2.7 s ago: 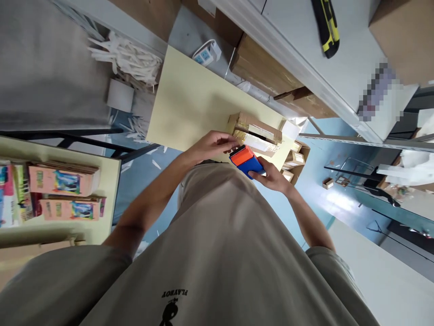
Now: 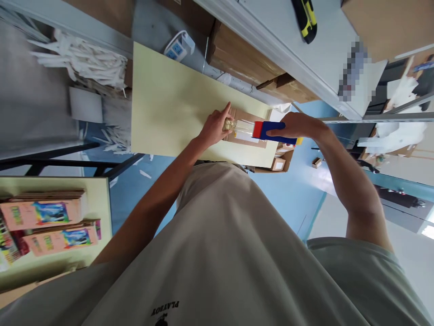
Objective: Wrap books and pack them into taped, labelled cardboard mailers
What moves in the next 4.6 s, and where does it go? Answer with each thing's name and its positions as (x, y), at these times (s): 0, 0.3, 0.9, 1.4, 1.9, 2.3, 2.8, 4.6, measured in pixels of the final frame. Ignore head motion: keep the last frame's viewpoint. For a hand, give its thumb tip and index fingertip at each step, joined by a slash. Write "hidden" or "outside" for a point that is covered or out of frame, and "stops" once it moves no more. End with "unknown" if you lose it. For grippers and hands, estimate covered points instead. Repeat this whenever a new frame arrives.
blue and orange tape dispenser: (275, 132) (264, 133) (267, 135) (291, 143) (267, 137) (267, 136) (274, 145) (327, 66)
left hand: (234, 130)/(234, 104) (234, 130)/(230, 107) (225, 119)/(220, 122) (223, 119)/(219, 121) (222, 120)/(217, 121) (225, 118)/(219, 120) (243, 123)/(237, 117) (230, 123)/(225, 130)
right hand: (261, 136)/(279, 137) (256, 137)/(267, 134) (262, 140)/(264, 134) (286, 146)/(291, 145) (268, 141)/(270, 138) (268, 141)/(269, 141) (274, 147)/(275, 150) unknown

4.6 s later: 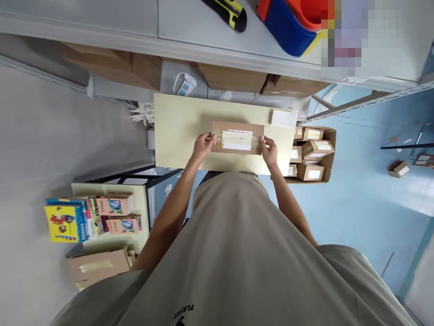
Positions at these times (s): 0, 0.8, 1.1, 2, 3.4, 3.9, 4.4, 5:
white shipping label: (283, 119) (283, 119) (283, 119) (283, 119) (281, 118) (285, 117) (303, 118) (301, 119)
left hand: (218, 133)/(215, 140) (214, 149)/(215, 147) (205, 145)/(206, 137) (265, 124)/(268, 121) (270, 124)/(272, 122) (276, 118)/(277, 119) (292, 123)/(292, 119) (287, 133)/(290, 117)

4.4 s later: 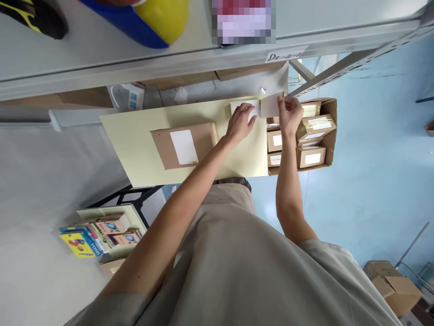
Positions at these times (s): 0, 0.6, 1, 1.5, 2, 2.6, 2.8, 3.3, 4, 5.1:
white shipping label: (271, 106) (271, 106) (294, 134) (240, 164) (182, 188) (66, 212) (15, 223) outside outside (24, 210)
left hand: (259, 115)/(259, 109) (259, 127)/(261, 104) (262, 130)/(264, 104) (225, 181)/(225, 178) (181, 208)/(182, 203) (79, 227)/(94, 220) (26, 237)/(62, 224) outside/(37, 225) outside/(32, 226) (71, 209)/(73, 208)
right hand: (279, 95)/(278, 100) (284, 97)/(277, 106) (307, 129)/(298, 136) (265, 143)/(265, 155) (222, 155)/(226, 164) (103, 180)/(140, 183) (49, 192)/(104, 190) (26, 182)/(83, 181) (23, 184)/(78, 183) (50, 211)/(64, 210)

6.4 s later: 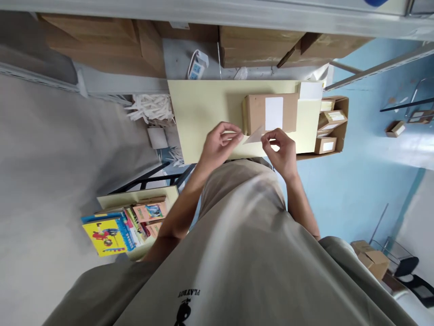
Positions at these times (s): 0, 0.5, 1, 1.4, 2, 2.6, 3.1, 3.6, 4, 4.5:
white shipping label: (255, 136) (291, 122) (299, 125) (295, 148) (296, 135) (278, 110) (273, 110) stops
left hand: (242, 135)/(235, 131) (272, 125)/(265, 128) (290, 133)/(277, 130) (291, 143)/(279, 134) (285, 138)/(277, 139) (265, 120)/(264, 121) (261, 119)/(260, 120) stops
right hand: (260, 138)/(261, 143) (282, 142)/(279, 142) (304, 128)/(295, 137) (301, 152)/(303, 153) (304, 135)/(305, 134) (281, 103)/(284, 107) (274, 106)/(274, 107) (274, 104)/(275, 108) (274, 105)/(276, 108) (275, 123)/(276, 125)

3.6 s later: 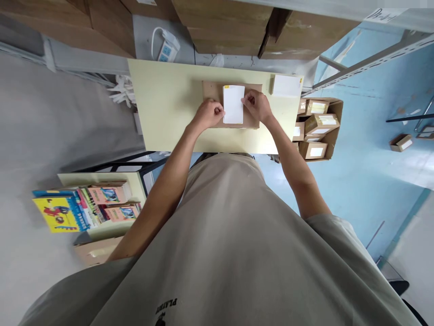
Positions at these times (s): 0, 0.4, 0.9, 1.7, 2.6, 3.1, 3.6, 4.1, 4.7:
small taped cardboard box: (232, 104) (232, 104) (232, 104) (232, 104) (232, 104) (232, 104) (232, 104) (236, 120) (245, 155)
white shipping label: (233, 104) (233, 105) (233, 104) (231, 107) (228, 107) (228, 108) (230, 106) (237, 110) (247, 141)
left hand: (223, 114)/(222, 115) (223, 114)/(223, 115) (223, 114)/(223, 116) (222, 116)/(225, 117) (219, 116)/(219, 115) (222, 126)/(216, 115) (224, 123)/(217, 111) (221, 138)/(204, 124) (236, 168)/(227, 160)
right hand: (237, 97)/(242, 102) (238, 98)/(243, 103) (241, 118)/(241, 121) (230, 98)/(228, 101) (221, 97)/(224, 94) (227, 103)/(226, 94) (242, 120)/(243, 117) (260, 144)/(263, 128) (266, 174)/(268, 159)

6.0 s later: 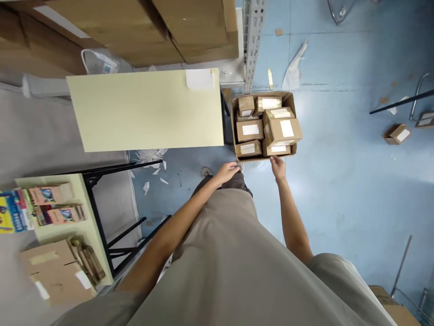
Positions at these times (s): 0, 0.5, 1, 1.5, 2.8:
left hand: (242, 169)/(240, 166) (153, 178)/(160, 171) (44, 238)/(58, 226) outside/(14, 245) outside/(11, 228)
right hand: (269, 154)/(269, 157) (166, 157)/(180, 153) (22, 220)/(52, 207) outside/(1, 215) outside/(10, 195)

